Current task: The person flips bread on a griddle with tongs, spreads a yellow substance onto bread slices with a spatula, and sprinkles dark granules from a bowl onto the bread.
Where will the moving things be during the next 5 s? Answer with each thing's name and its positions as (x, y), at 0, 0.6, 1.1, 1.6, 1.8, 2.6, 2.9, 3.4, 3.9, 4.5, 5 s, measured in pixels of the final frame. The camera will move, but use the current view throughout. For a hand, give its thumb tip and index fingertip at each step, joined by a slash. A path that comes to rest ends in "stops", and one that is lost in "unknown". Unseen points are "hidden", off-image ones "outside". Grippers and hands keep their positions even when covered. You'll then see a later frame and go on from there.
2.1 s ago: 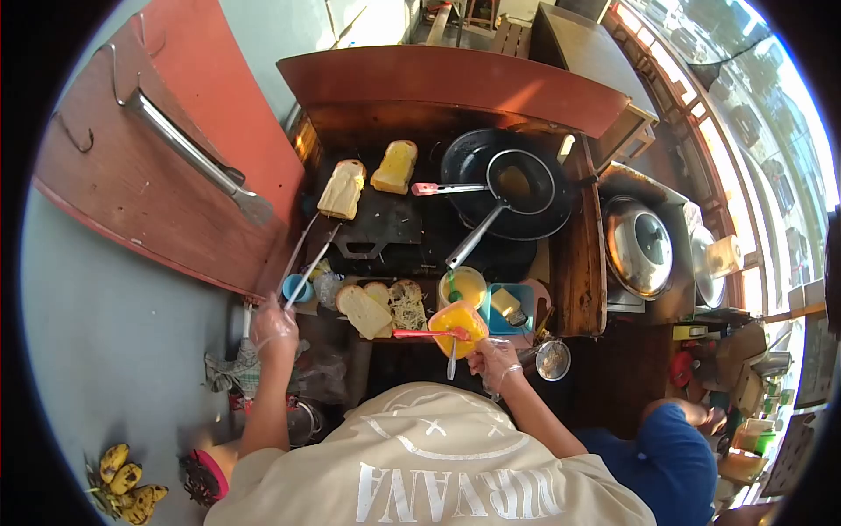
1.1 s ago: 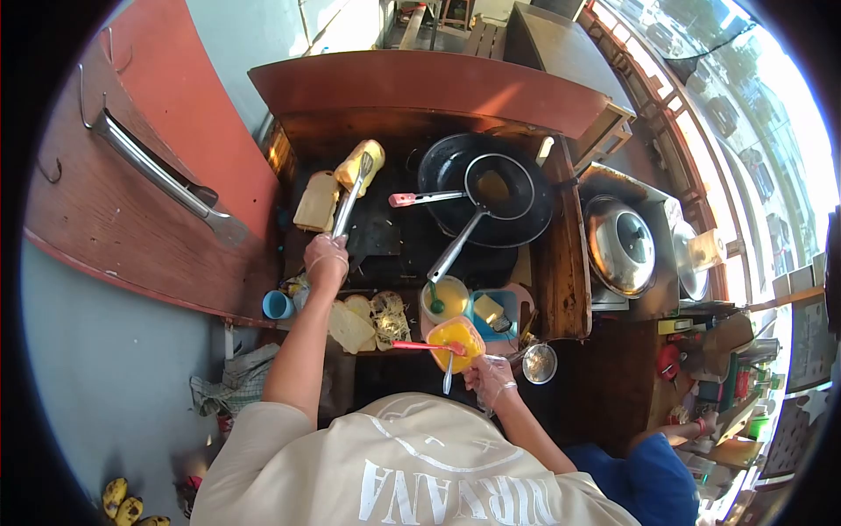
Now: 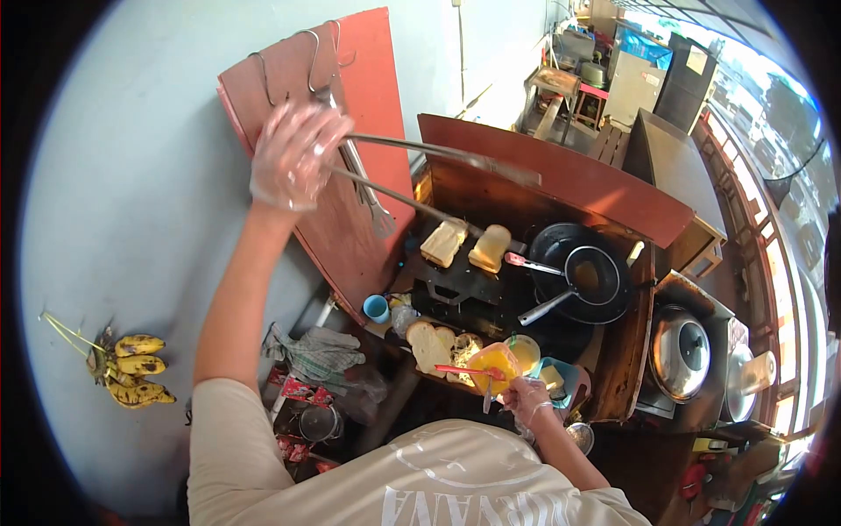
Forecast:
red-handled metal tongs: (401, 171) (354, 211) (344, 193) (314, 178) stops
pink tub of yellow margarine: (494, 368) (496, 367) (483, 365) (485, 348) (477, 348) (469, 302) (468, 287) (476, 306) (483, 313) stops
red silicone spatula: (470, 371) (471, 369) (455, 368) (456, 353) (460, 351) (451, 311) (449, 276) (470, 243) (476, 240) (482, 232) (460, 251)
metal spoon: (488, 394) (490, 392) (478, 390) (478, 378) (468, 376) (453, 326) (453, 305) (461, 325) (465, 331) stops
left hand: (327, 136)/(342, 122) (327, 164)/(342, 159) (316, 144)/(330, 141) (360, 254)/(375, 239) (448, 361)/(432, 345) (430, 313)/(432, 313) (428, 280)/(429, 282) (448, 241)/(450, 239) (460, 240)/(461, 240) (467, 228)/(467, 228) (440, 250)/(444, 250)
right hand: (511, 380)/(509, 386) (515, 379)/(510, 386) (502, 373)/(497, 380) (503, 360)/(498, 369) (494, 356)/(491, 365) (480, 313)/(476, 322) (477, 300)/(472, 306) (487, 319)/(481, 326) (491, 328)/(487, 335) stops

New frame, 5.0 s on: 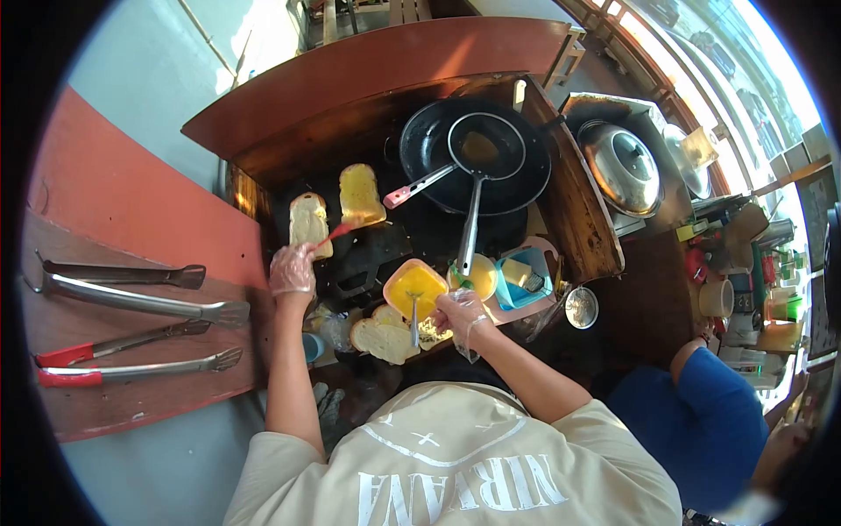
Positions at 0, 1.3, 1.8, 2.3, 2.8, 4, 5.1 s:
pink tub of yellow margarine: (415, 291) (369, 278) (353, 260) (362, 272) (372, 281) (451, 309) (527, 290)
red silicone spatula: (331, 237) (366, 301) (320, 273) (290, 252) (303, 235) (283, 223) (419, 321)
metal spoon: (414, 321) (370, 317) (348, 291) (361, 304) (369, 313) (452, 340) (522, 318)
left hand: (312, 255)/(315, 251) (351, 324)/(355, 318) (306, 300)/(310, 295) (282, 281)/(282, 274) (293, 258)/(294, 252) (276, 251)/(277, 243) (399, 347)/(398, 340)
right hand: (437, 298)/(436, 308) (388, 285)/(392, 296) (369, 265)/(371, 273) (381, 276)/(384, 285) (392, 284)/(392, 294) (476, 314)/(474, 323) (546, 299)/(545, 307)

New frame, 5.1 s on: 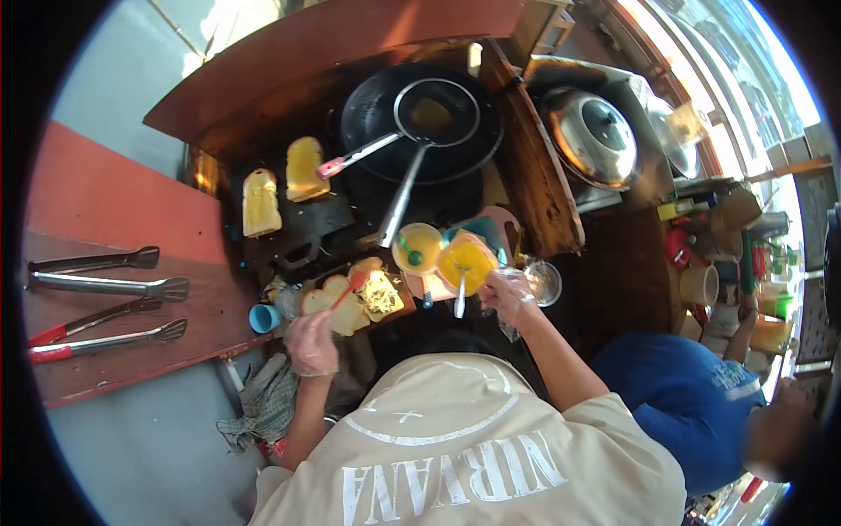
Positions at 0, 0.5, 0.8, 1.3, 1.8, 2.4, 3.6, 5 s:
pink tub of yellow margarine: (467, 263) (500, 232) (512, 201) (503, 198) (501, 202) (501, 202) (501, 202) (530, 202)
red silicone spatula: (347, 293) (480, 237) (496, 189) (486, 188) (485, 192) (485, 192) (485, 192) (506, 189)
metal spoon: (461, 293) (496, 257) hidden hidden hidden hidden hidden hidden
white bread slice: (331, 312) (331, 312) (332, 310) (332, 305) (391, 330) (463, 321) (366, 318) (339, 307)
white bread slice: (339, 288) (339, 288) (339, 288) (339, 288) (339, 288) (343, 303) (371, 285) (371, 285)
left hand: (323, 319)/(322, 313) (447, 300)/(445, 286) (339, 319)/(333, 327) (334, 312)/(327, 312) (387, 343)/(379, 323) (346, 328)/(335, 328) (365, 329)/(350, 316) (535, 229)/(538, 215)
right hand: (488, 274)/(487, 282) (518, 247)/(518, 248) (525, 211)/(526, 217) (509, 208)/(512, 213) (491, 238)/(496, 236) (463, 324)/(463, 322) (453, 305)/(449, 303) (532, 213)/(523, 221)

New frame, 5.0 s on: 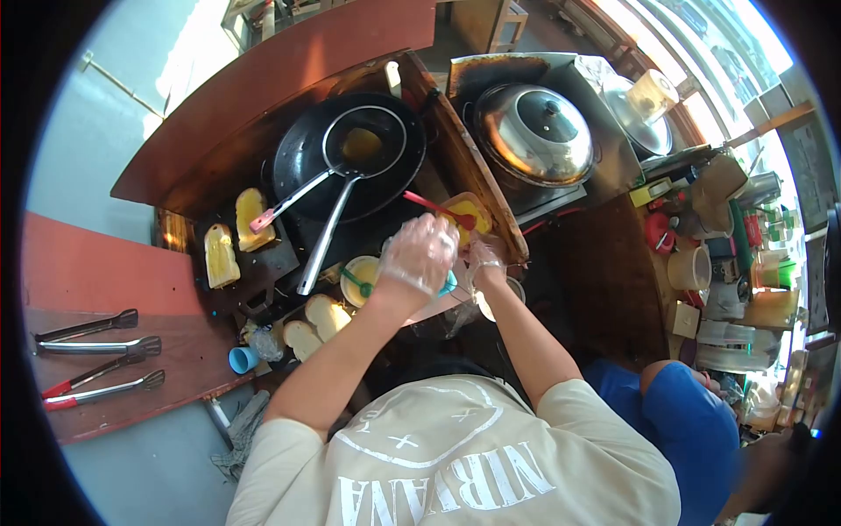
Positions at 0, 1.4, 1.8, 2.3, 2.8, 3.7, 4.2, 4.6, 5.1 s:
pink tub of yellow margarine: (467, 218) (336, 367) (357, 366) (376, 363) (374, 361) (373, 362) (375, 362) (375, 367) (370, 369)
red silicone spatula: (439, 209) (318, 379) (301, 334) (321, 350) (311, 337) (308, 346) (332, 352) (349, 390) (345, 367)
metal spoon: hidden (350, 386) (372, 386) (386, 382) (382, 379) (380, 380) (381, 380) (387, 386) (396, 385)
left hand: (449, 255)/(452, 239) (320, 404)/(317, 397) (290, 358)/(290, 351) (309, 369)/(310, 359) (303, 358)/(304, 348) (296, 360)/(294, 355) (314, 372)/(316, 372) (331, 396)/(329, 397) (160, 430)/(159, 429)
right hand: (471, 229)/(464, 239) (349, 366)/(354, 371) (375, 367)/(379, 373) (390, 365)/(393, 367) stops

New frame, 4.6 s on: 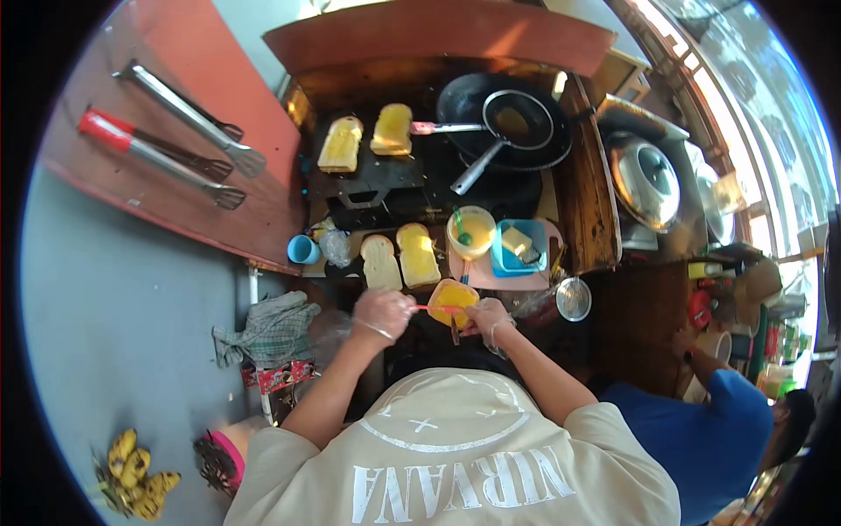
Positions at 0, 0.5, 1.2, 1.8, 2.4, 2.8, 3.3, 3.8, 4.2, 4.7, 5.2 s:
red-handled metal tongs: (163, 154) (163, 154) (173, 199) (328, 225) (334, 162) (343, 286) (384, 221) (380, 169) (377, 241) (423, 333) (430, 291)
pink tub of yellow margarine: (453, 304) (480, 288) (535, 296) (505, 276) (471, 260) (484, 272) (525, 303) (539, 309) (527, 299) (527, 293) (539, 311)
red silicone spatula: (434, 308) (454, 277) (505, 282) (483, 264) (453, 246) (461, 263) (501, 295) (519, 295) (506, 288) (502, 286) (516, 305)
metal spoon: (453, 329) (490, 316) (543, 321) (512, 302) (476, 290) (493, 302) (536, 331) (544, 337) (535, 330) (539, 321) (552, 337)
golden toasted sandwich: (392, 130) (392, 130) (392, 130) (392, 130) (392, 130) (392, 130) (392, 130) (384, 115) stops
pale toasted sandwich: (340, 145) (340, 145) (340, 145) (340, 145) (344, 121) stops
left hand: (412, 307)/(407, 308) (266, 202)/(262, 203) (99, 194)/(104, 198) (320, 261)/(328, 263) (321, 176)/(329, 181) (334, 329)/(345, 341) (381, 261)/(388, 276) (384, 188)/(386, 204) (377, 291)/(387, 307) (427, 378)/(433, 382) (447, 326)/(456, 331)
right hand: (466, 308)/(465, 314) (500, 290)/(497, 298) (551, 297)/(546, 305) (524, 285)/(519, 290) (490, 272)/(486, 274) (504, 279)/(499, 286) (544, 308)/(538, 312) (557, 320)/(550, 324) (546, 309)/(540, 312) (546, 297)/(540, 303) (558, 316)/(552, 319)

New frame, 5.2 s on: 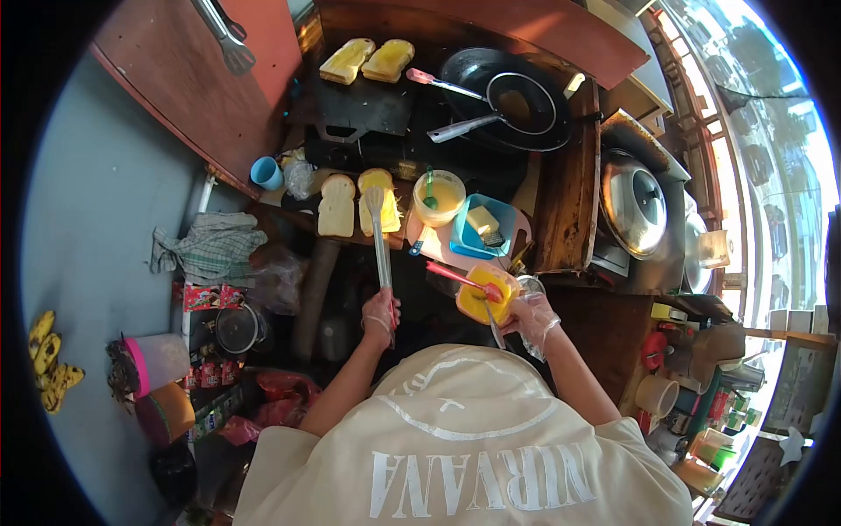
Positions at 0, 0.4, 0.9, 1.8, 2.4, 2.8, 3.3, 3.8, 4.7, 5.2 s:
red-handled metal tongs: (381, 250) (373, 241) (322, 161) (330, 83) (319, 93) (321, 94) (322, 93) (303, 96) (207, 68) outside
pink tub of yellow margarine: (488, 293) (485, 296) (465, 279) (421, 237) (378, 189) (379, 213) stops
red silicone spatula: (464, 280) (462, 282) (443, 260) (398, 217) (356, 169) (372, 190) hidden hidden (370, 179) (370, 179)
metal spoon: (494, 325) (492, 328) (469, 310) (421, 267) (373, 213) (365, 231) (362, 224) stops
white bread slice: (377, 201) (376, 204) (345, 132) (366, 96) (357, 98) (357, 96) (356, 90) (352, 84) (356, 99) (356, 99)
bread slice with grated cheese: hidden hidden hidden (362, 72) (354, 79) (357, 78) (353, 74) (347, 71) (353, 90) (353, 90)
left hand: (387, 286)/(395, 295) (376, 278)/(380, 285) (292, 203)/(292, 212) (276, 101)/(287, 80) (267, 118)/(277, 94) (268, 120)/(278, 96) (268, 119)/(278, 83) (251, 125)/(256, 101) (250, 154)/(251, 138) unknown
right hand: (506, 304)/(499, 306) (505, 306)/(496, 310) (484, 291)/(478, 295) (437, 244)/(432, 250) (388, 191)/(387, 202) (383, 223)/(378, 226) (337, 138)/(355, 158) (328, 112)/(344, 121) (400, 242)/(420, 251) (490, 300)/(494, 308)

